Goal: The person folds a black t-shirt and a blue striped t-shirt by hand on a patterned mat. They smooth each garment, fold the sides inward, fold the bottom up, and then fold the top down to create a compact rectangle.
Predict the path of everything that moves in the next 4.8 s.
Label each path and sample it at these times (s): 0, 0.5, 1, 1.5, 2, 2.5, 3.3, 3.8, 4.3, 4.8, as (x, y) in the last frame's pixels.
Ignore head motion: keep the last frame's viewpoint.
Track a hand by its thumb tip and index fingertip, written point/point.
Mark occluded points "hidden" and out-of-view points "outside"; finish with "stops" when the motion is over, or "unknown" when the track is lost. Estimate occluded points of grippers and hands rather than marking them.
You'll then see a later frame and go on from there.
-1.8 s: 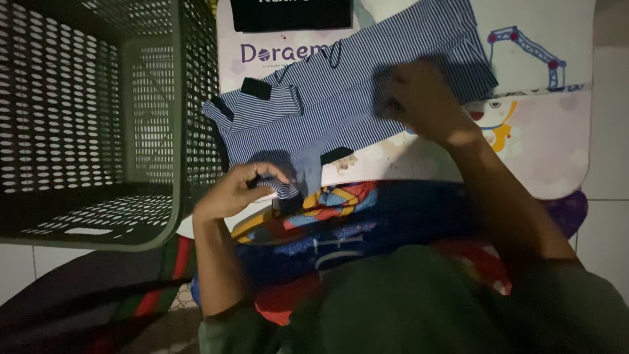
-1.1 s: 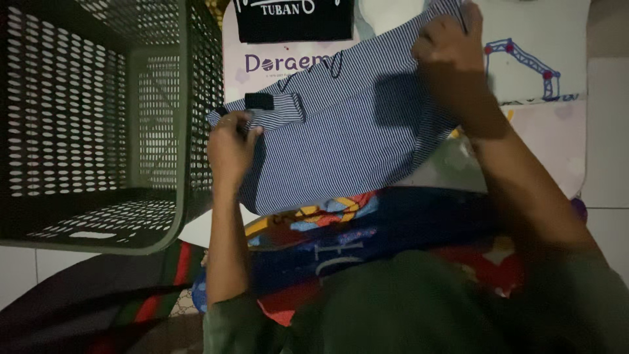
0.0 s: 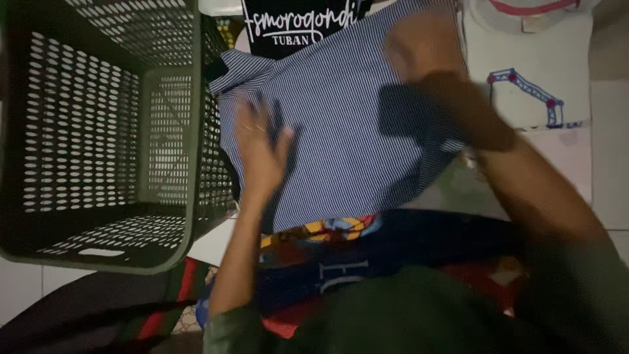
blue striped t-shirt: (339, 118) (349, 122) (345, 120) (353, 123) (351, 121) (349, 123) (357, 119) (352, 118) (349, 119) (348, 111)
left hand: (287, 131)/(259, 104) (315, 146)/(280, 107) (337, 171)/(302, 130) (340, 186)/(310, 145) (360, 186)/(339, 143) (356, 179)/(329, 136) (317, 157)/(281, 121) (302, 135)/(265, 99) (303, 160)/(269, 122) (301, 172)/(269, 136)
right hand: (393, 48)/(397, 46) (356, 142)/(364, 93) (383, 170)/(407, 119) (403, 212)/(410, 159) (413, 223)/(422, 170) (387, 178)/(406, 125) (379, 144)/(398, 96) (373, 130)/(399, 80) (386, 143)/(408, 93) (389, 158)/(410, 105)

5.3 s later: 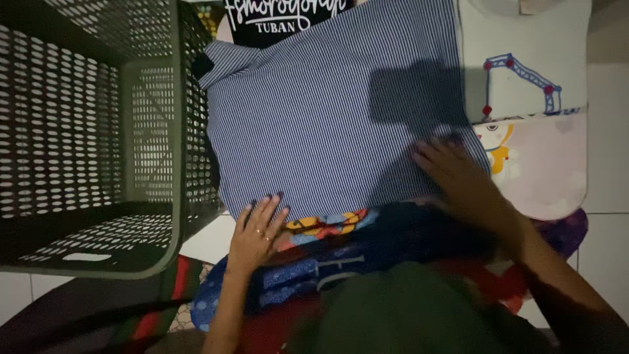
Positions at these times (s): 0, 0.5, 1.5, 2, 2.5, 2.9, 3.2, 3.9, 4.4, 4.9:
left hand: (284, 233)/(285, 207) (278, 226)/(284, 217) (235, 190)/(236, 196) (224, 179)/(219, 186) (218, 175)/(207, 156) (233, 179)/(206, 169) (302, 184)/(264, 155) (329, 202)/(302, 151) (369, 224)/(355, 173) (339, 221)/(310, 173)
right hand: (420, 201)/(417, 156) (474, 213)/(459, 176) (434, 117)/(448, 106) (446, 116)/(458, 88) (453, 126)/(467, 106) (444, 144)/(454, 129) (374, 201)/(370, 165) (397, 191)/(414, 137) (385, 204)/(395, 149) (363, 208)/(366, 154)

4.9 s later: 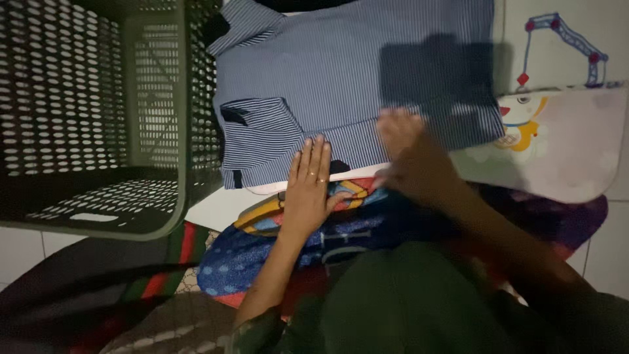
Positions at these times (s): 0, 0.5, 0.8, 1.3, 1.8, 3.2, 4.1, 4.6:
blue striped t-shirt: (356, 87) (353, 86) (351, 85) (353, 86) (351, 88) (354, 89) (351, 98) (349, 110)
left hand: (351, 196)/(324, 146) (316, 197)/(276, 156) (280, 185)/(234, 163) (234, 181)/(224, 175) (228, 182)/(222, 174) (217, 143)/(223, 137) (313, 149)/(273, 107) (325, 153)/(287, 107)
right hand: (377, 184)/(385, 128) (336, 196)/(330, 140) (324, 197)/(316, 144) (291, 189)/(278, 136) (267, 183)/(246, 135) (295, 170)/(279, 149) (393, 158)/(396, 103) (394, 155)/(407, 101)

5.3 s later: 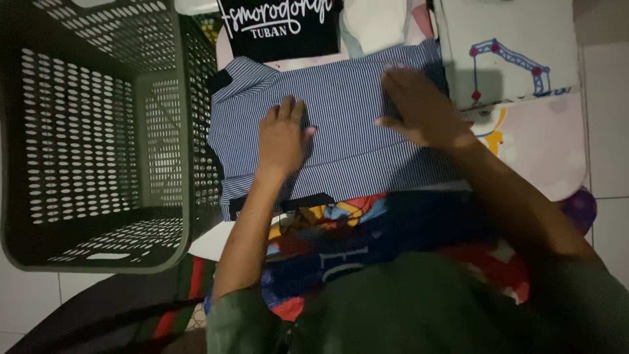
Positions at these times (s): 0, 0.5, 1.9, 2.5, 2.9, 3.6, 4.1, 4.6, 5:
blue striped t-shirt: (332, 128) (338, 123) (338, 142) (337, 143) (333, 141) (337, 146) (340, 146) (336, 139) (335, 135)
left hand: (312, 130)/(299, 98) (275, 83)/(281, 66) (254, 176)/(259, 152) (308, 150)/(295, 110) (304, 148)/(280, 107) (223, 132)/(216, 115) (221, 133)/(209, 128) (234, 110)/(210, 87) (286, 133)/(263, 99)
right hand: (378, 118)/(387, 76) (425, 47)/(422, 45) (438, 70)/(436, 76) (345, 146)/(341, 104) (370, 133)/(384, 79) (348, 128)/(367, 75) (363, 100)/(372, 89) (376, 95)/(379, 90) (298, 145)/(293, 104)

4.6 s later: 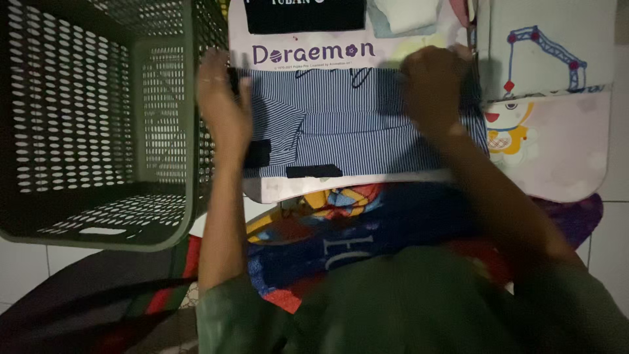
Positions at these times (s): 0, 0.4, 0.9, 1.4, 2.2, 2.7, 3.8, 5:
blue striped t-shirt: (356, 121) (354, 117) (351, 120) (353, 118) (349, 116) (356, 110) (352, 114) (333, 110)
left hand: (250, 81)/(226, 53) (303, 111)/(281, 71) (290, 111)/(245, 69) (237, 79)/(213, 60) (316, 94)/(280, 48) (387, 117)/(363, 59) (400, 131)/(385, 73) (367, 159)/(375, 159)
right hand: (402, 77)/(405, 72) (315, 124)/(313, 79) (288, 129)/(290, 79) (287, 136)/(285, 89) (394, 107)/(434, 54) (454, 55)/(460, 47) (446, 116)/(457, 93) (332, 80)/(336, 50)

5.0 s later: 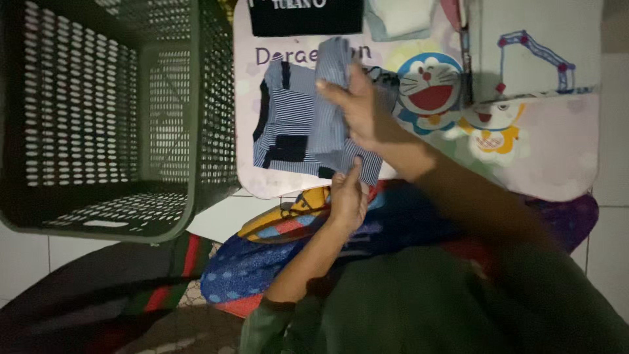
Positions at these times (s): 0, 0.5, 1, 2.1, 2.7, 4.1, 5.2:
blue striped t-shirt: (324, 116) (310, 124) (310, 122) (313, 128) (312, 127) (315, 128) (319, 112)
left hand: (358, 164)/(366, 164) (328, 166)/(333, 173) (263, 149)/(240, 137) (278, 76)/(265, 69) (328, 116)/(313, 78) (309, 180)/(275, 139) (292, 173)/(293, 167)
right hand: (322, 87)/(326, 60) (302, 100)/(298, 79) (364, 93)/(370, 86) (360, 97)/(375, 89) (332, 122)/(337, 79) (338, 202)/(329, 163) (386, 146)/(381, 137)

